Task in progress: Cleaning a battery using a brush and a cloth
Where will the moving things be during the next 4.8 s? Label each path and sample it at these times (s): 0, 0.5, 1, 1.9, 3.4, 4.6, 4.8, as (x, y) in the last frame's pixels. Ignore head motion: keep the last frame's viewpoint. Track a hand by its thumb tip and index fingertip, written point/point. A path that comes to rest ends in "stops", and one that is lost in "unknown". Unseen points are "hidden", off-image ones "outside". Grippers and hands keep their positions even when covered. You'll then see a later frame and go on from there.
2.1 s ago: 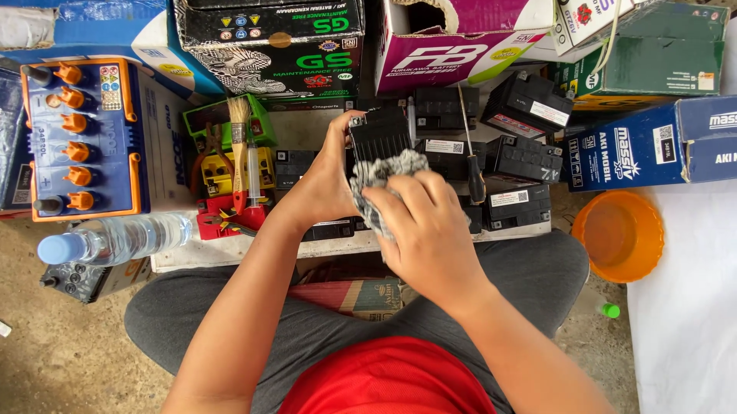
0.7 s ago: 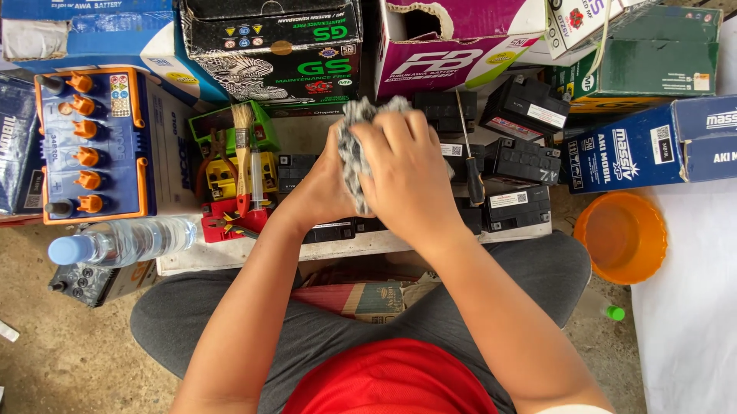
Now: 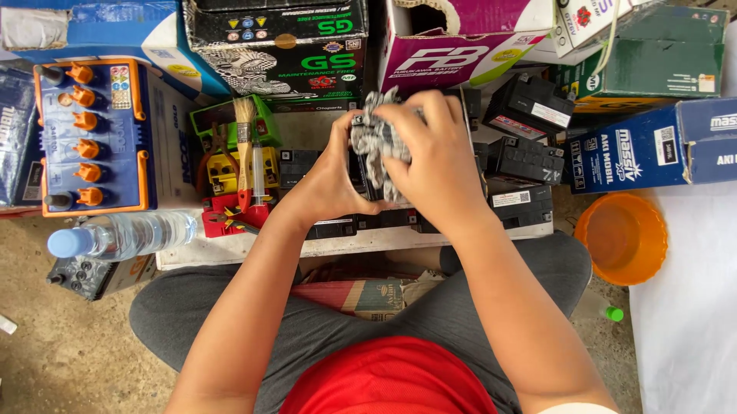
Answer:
grey checkered cloth: (379, 140) (400, 196) (383, 132) (377, 143) (367, 173) (363, 180) (374, 203)
right hand: (396, 153)/(381, 109) (404, 220)/(392, 176) (402, 131)/(394, 97) (392, 152)/(388, 115) (380, 182)/(361, 148) (373, 192)/(366, 153) (386, 212)/(374, 183)

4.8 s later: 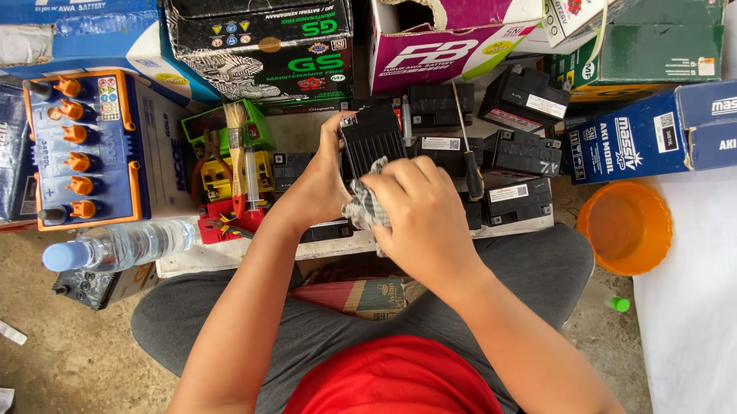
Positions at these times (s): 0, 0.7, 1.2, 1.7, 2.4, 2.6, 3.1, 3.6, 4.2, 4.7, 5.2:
grey checkered cloth: (368, 204) (366, 197) (349, 144) (360, 165) (357, 147) (354, 130) (364, 168) (370, 192) (369, 173) (401, 167) (405, 191)
right hand: (381, 213)/(367, 184) (382, 210)/(368, 180) (364, 142)/(357, 109) (374, 165)/(364, 136) (373, 148)/(365, 115) (365, 135)/(361, 96) (382, 165)/(370, 138) (386, 200)/(374, 169) (386, 179)/(374, 145) (409, 161)/(401, 130) (419, 198)/(406, 167)

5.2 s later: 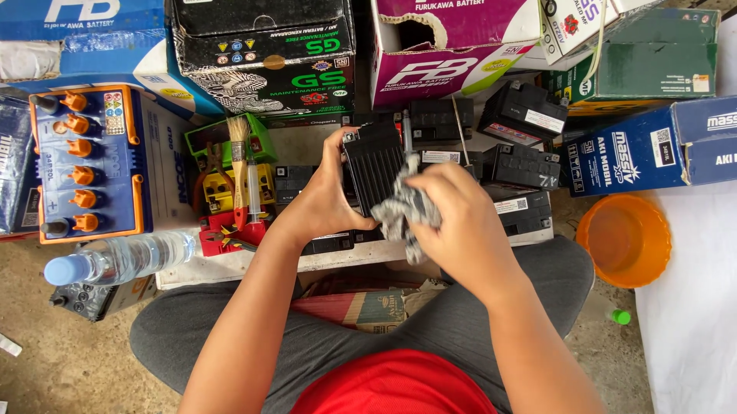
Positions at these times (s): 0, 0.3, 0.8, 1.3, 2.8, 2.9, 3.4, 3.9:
grey checkered cloth: (407, 207) (433, 226) (371, 190) (436, 244) (414, 217) (414, 217) (415, 211) (414, 198)
left hand: (379, 218)/(356, 128) (388, 223)/(360, 131) (382, 218)/(358, 130) (392, 220)/(360, 128) (397, 179)/(360, 109) (393, 178)/(356, 111) (390, 154)/(359, 111) (388, 136)/(358, 111)
right hand: (420, 214)/(407, 184) (437, 224)/(429, 196) (384, 202)/(375, 170) (435, 244)/(435, 205) (413, 215)/(418, 169) (414, 213)/(418, 169) (416, 209)/(418, 162) (415, 195)/(415, 149)

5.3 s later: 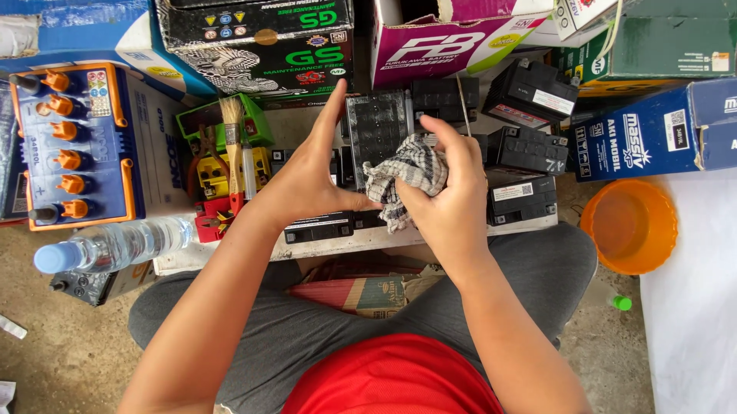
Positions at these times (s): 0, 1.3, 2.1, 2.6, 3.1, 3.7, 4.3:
grey checkered cloth: (407, 178) (386, 115) (351, 130) (353, 144) (358, 180) (355, 152) (360, 126)
left hand: (377, 211)/(341, 80) (385, 201)/(354, 95) (381, 208)/(355, 101) (376, 209)/(354, 102) (380, 192)/(357, 103) (375, 210)/(351, 105) (385, 206)/(349, 103)
right hand: (408, 178)/(426, 119) (406, 111)/(401, 74) (362, 123)/(352, 96) (363, 140)/(355, 116) (371, 196)/(352, 168) (363, 157)/(355, 138) (382, 125)/(374, 91)

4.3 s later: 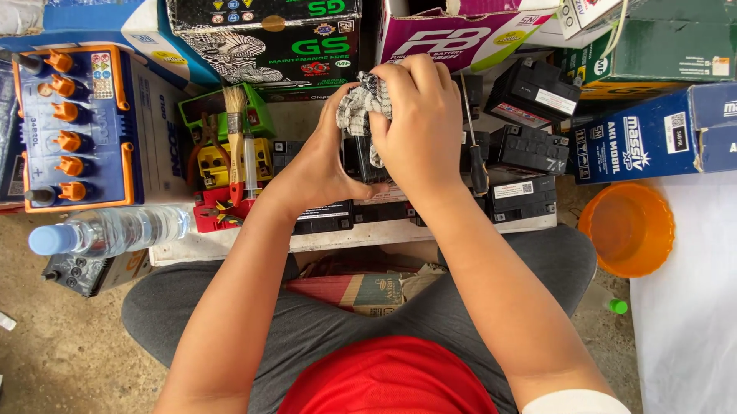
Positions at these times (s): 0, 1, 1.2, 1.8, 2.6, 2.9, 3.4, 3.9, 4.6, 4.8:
grey checkered cloth: (364, 108) (370, 156) (355, 109) (365, 143) (360, 114) (364, 136) (396, 121) (403, 180) (360, 129) (369, 170)
left hand: (386, 191)/(353, 85) (369, 172)/(362, 85) (385, 188)/(356, 86) (375, 191)/(354, 85) (385, 188)/(355, 83) (376, 190)/(358, 86) (383, 194)/(360, 86) (380, 187)/(364, 86) (384, 190)/(356, 85) (379, 186)/(362, 84)
right hand: (385, 108)/(379, 72) (362, 162)/(362, 142) (356, 107)/(357, 86) (368, 149)/(361, 128) (357, 108)/(360, 92) (364, 144)/(361, 125) (396, 111)/(400, 102) (403, 191)/(398, 165) (363, 136)/(360, 116) (371, 180)/(363, 159)

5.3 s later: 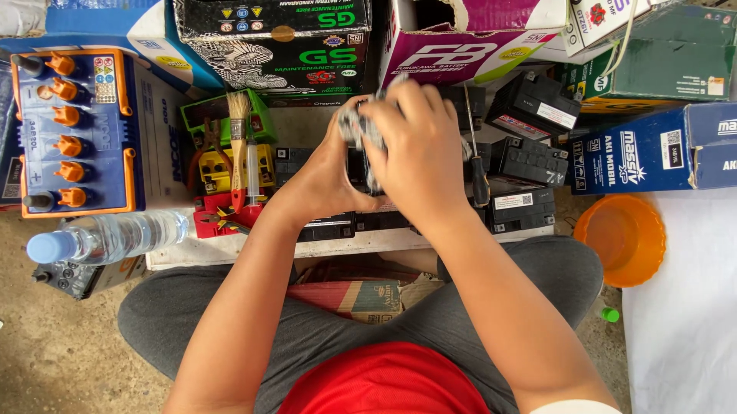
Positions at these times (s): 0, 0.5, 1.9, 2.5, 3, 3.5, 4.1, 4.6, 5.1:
grey checkered cloth: (363, 127) (391, 131) (375, 171) (362, 113) (368, 151) (366, 154) (365, 111) (385, 204) (363, 115)
right hand: (365, 131)/(366, 114) (394, 122)/(397, 113) (375, 179)/(374, 164) (367, 108)/(366, 96) (370, 151)/(368, 133) (369, 160)/(366, 140) (360, 99)/(366, 82) (386, 208)/(379, 201) (386, 200)/(380, 191)

